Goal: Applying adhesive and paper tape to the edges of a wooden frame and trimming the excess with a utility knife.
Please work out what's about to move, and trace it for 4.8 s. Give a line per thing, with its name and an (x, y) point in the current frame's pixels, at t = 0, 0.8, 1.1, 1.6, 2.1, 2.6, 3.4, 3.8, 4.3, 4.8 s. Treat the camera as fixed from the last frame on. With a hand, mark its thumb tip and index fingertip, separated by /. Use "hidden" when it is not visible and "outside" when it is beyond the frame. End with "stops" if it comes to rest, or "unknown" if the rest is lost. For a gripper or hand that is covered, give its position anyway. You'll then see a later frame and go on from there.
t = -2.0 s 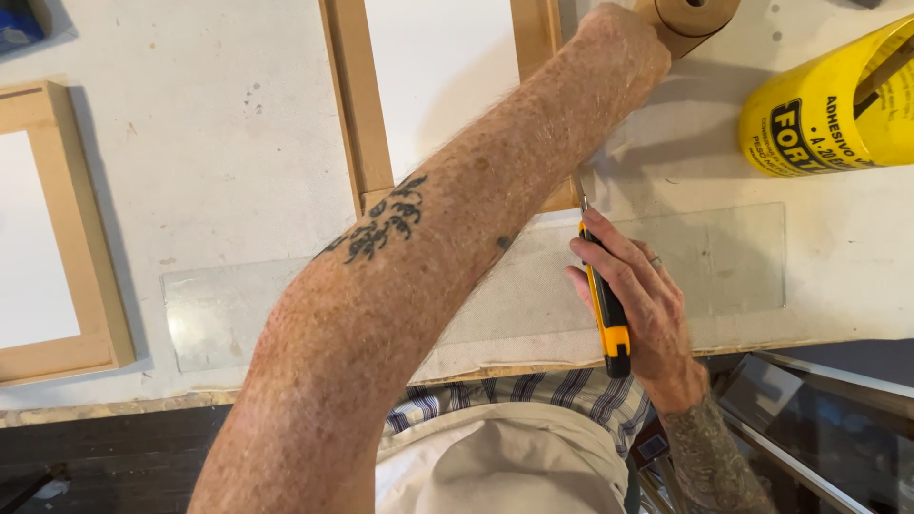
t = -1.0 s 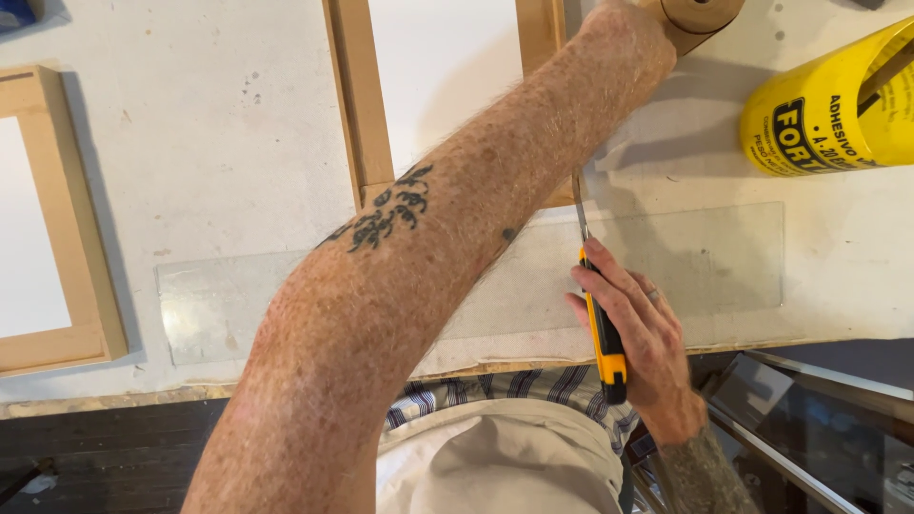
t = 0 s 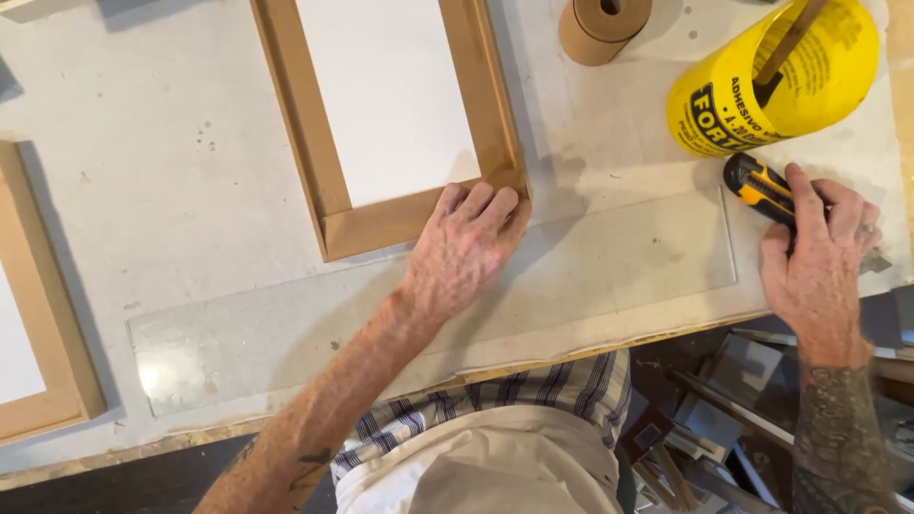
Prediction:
yellow and black utility knife: (783, 203) (873, 263) (893, 276) (659, 383) (568, 346) (560, 322) (558, 325) (665, 392) (808, 237) (798, 217)
left hand: (495, 211)/(520, 197) (501, 204)/(525, 189) (505, 194)/(526, 176) (524, 181)/(527, 178) (521, 199)/(515, 155) (522, 201)/(536, 139) (522, 198)/(541, 138) (516, 189)/(529, 139) (516, 211)/(512, 157) (490, 194)/(486, 165)
right hand: (783, 232)/(792, 169) (891, 270)/(876, 258) (877, 312)/(889, 305) (624, 368)/(627, 333) (534, 329)/(537, 301) (530, 308)/(535, 279) (527, 312)/(537, 283) (621, 359)/(645, 329) (806, 269)/(807, 198) (634, 243)/(638, 215)

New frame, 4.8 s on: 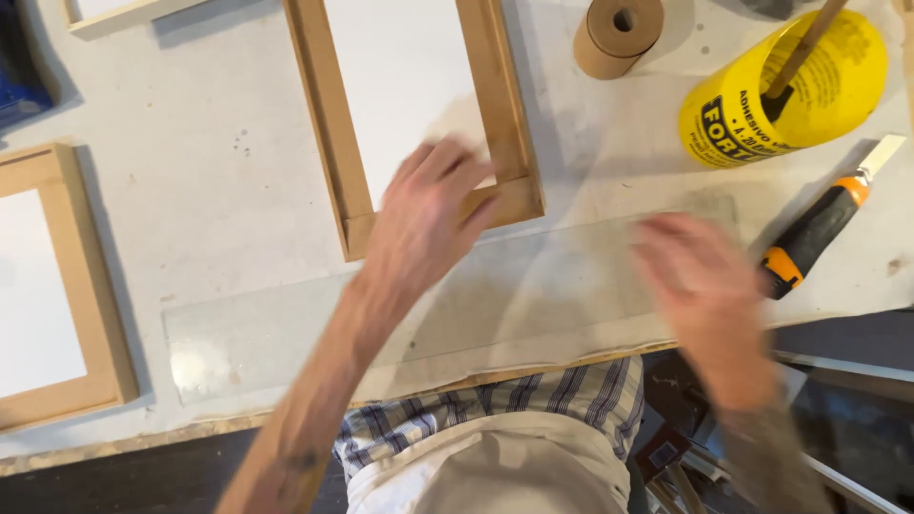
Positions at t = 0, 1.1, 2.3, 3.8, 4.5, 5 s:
yellow and black utility knife: (823, 226) (823, 226) (823, 226) (872, 306) (572, 351) (561, 326)
wooden frame with paper tape: (407, 86) (395, 96) (398, 103) (406, 106) (413, 114) (413, 114)
left hand: (511, 194)/(508, 166) (366, 258)/(371, 252) (380, 253)/(377, 254) (534, 212)/(537, 200) (533, 205)/(544, 190) (539, 206)/(551, 186)
right hand: (651, 247)/(655, 219) (549, 216)/(540, 206) (531, 219)/(533, 211) (840, 365)/(820, 365) (554, 337)/(544, 314) (550, 305)/(537, 290)

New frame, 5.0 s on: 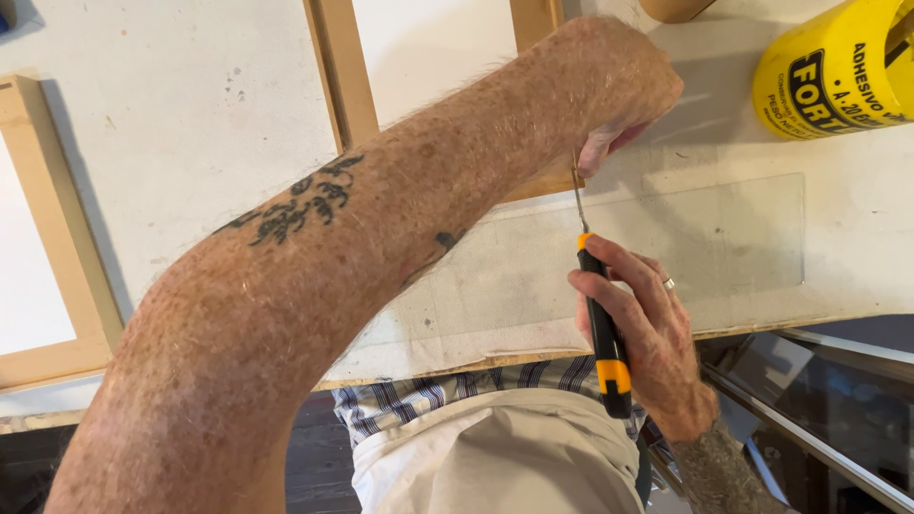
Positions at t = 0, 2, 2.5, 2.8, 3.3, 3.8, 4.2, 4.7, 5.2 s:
yellow and black utility knife: (601, 317) outside (884, 190) stops
wooden frame with paper tape: (440, 57) (440, 27) (440, 27) (438, 20) (435, 38) (415, 38) (425, 29) (444, 34) (445, 36)
left hand: (577, 174)/(592, 150) (647, 146)/(632, 147) (414, 220)/(401, 210) (385, 223)/(388, 215) (373, 225)/(370, 222) (369, 226)/(365, 219) (373, 225)/(361, 211) (377, 231)/(374, 216) (373, 221)/(365, 224)
right hand: (586, 289)/(575, 274) (896, 236)/outside (718, 208)/(727, 175) (612, 188)/(584, 165) (571, 185)/(575, 179) (435, 217)/(414, 204) (409, 228)/(389, 209) (567, 193)/(568, 177) (568, 195)/(574, 178)

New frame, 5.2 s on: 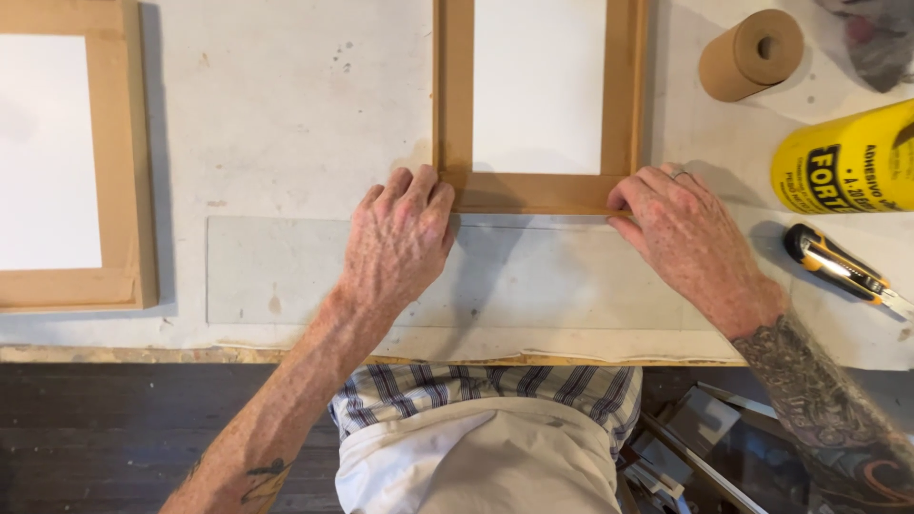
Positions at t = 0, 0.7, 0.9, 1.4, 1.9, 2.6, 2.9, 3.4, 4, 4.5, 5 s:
wooden frame with paper tape: (538, 69) (536, 61) (534, 60) (535, 60) (535, 60) (537, 34) (536, 39) (532, 37) (535, 29) (530, 75) (521, 80)
dirty gray rag: (871, 40) (871, 40) (871, 40) (909, 9) outside (435, 130) (424, 130) (429, 138) (443, 115) (602, 139) (612, 137)
left hand: (437, 214)/(433, 214) (435, 220)/(436, 209) (438, 227)/(441, 210) (452, 244)/(451, 211) (494, 280)/(479, 235) (508, 279)/(455, 223) (512, 282)/(457, 216) (510, 284)/(460, 228) (440, 243)/(398, 137) (437, 220)/(411, 129) (559, 274)/(546, 208)
right hand: (613, 224)/(625, 210) (493, 233)/(484, 203) (600, 225)/(608, 212) (875, 11)/outside outside (451, 187)/(436, 187) (456, 187)/(434, 186) (442, 199)/(434, 200) (447, 198)/(432, 196) (635, 188)/(582, 204) (631, 191)/(590, 198)

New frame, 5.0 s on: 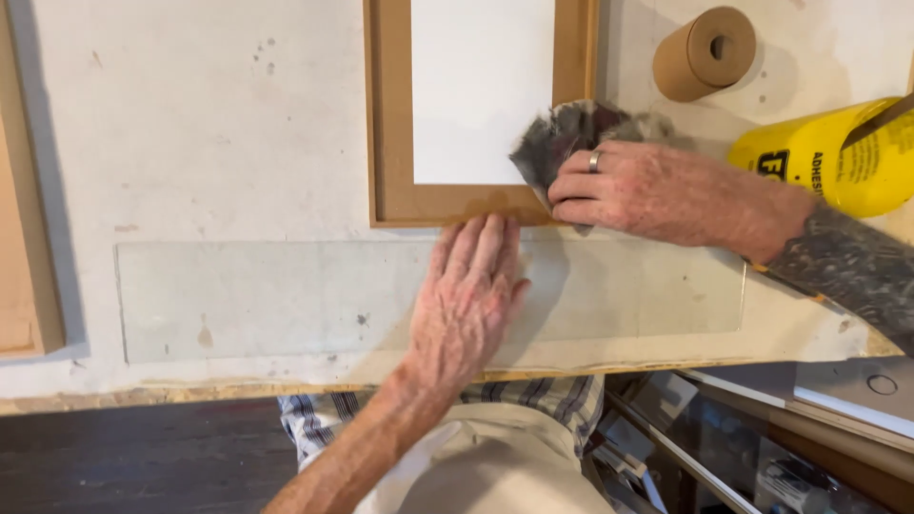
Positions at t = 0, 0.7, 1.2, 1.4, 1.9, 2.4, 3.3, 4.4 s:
dirty gray rag: (578, 143) (578, 135) (603, 162) (607, 162) (617, 163) (636, 182) (660, 196) (667, 215)
left hand: (526, 284)/(511, 217) (537, 287)/(510, 221) (538, 291)/(511, 216) (537, 288)/(513, 217) (537, 291)/(513, 217) (552, 261)/(557, 223) (589, 243)/(603, 212) (541, 252)/(552, 221)
right hand: (599, 197)/(557, 204) (603, 188)/(579, 196) (630, 211)/(580, 207) (612, 215)/(577, 208) (622, 213)/(583, 205) (604, 239)/(587, 217) (636, 210)/(632, 187) (648, 192)/(647, 166)

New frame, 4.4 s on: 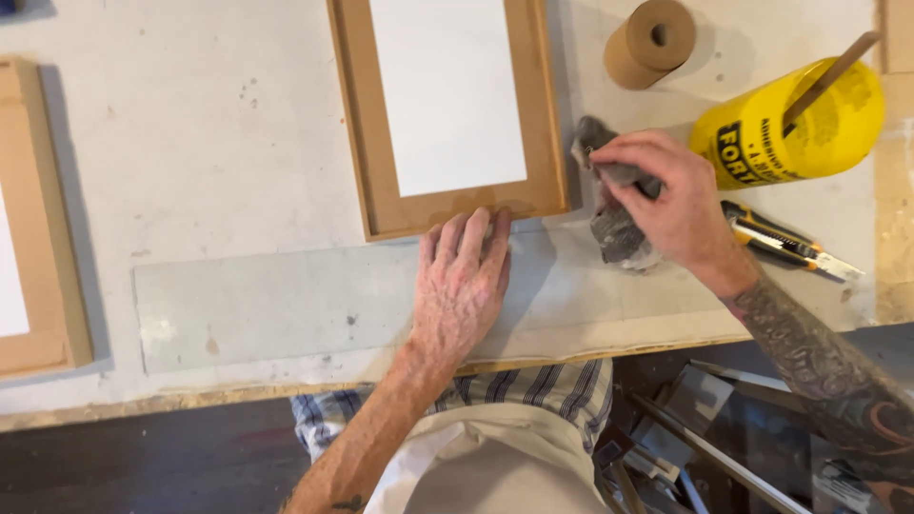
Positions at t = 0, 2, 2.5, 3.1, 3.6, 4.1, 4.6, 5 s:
wooden frame with paper tape: (446, 83) (440, 84) (432, 88) (419, 94) (431, 98) (418, 95) stops
dirty gray rag: (617, 200) (746, 2) stops
left hand: (501, 246)/(505, 216) (510, 284)/(482, 250) (386, 215)/(326, 170) outside outside outside (317, 82)/(296, 50) (364, 7)/outside
right hand: (601, 180)/(595, 156) outside unknown

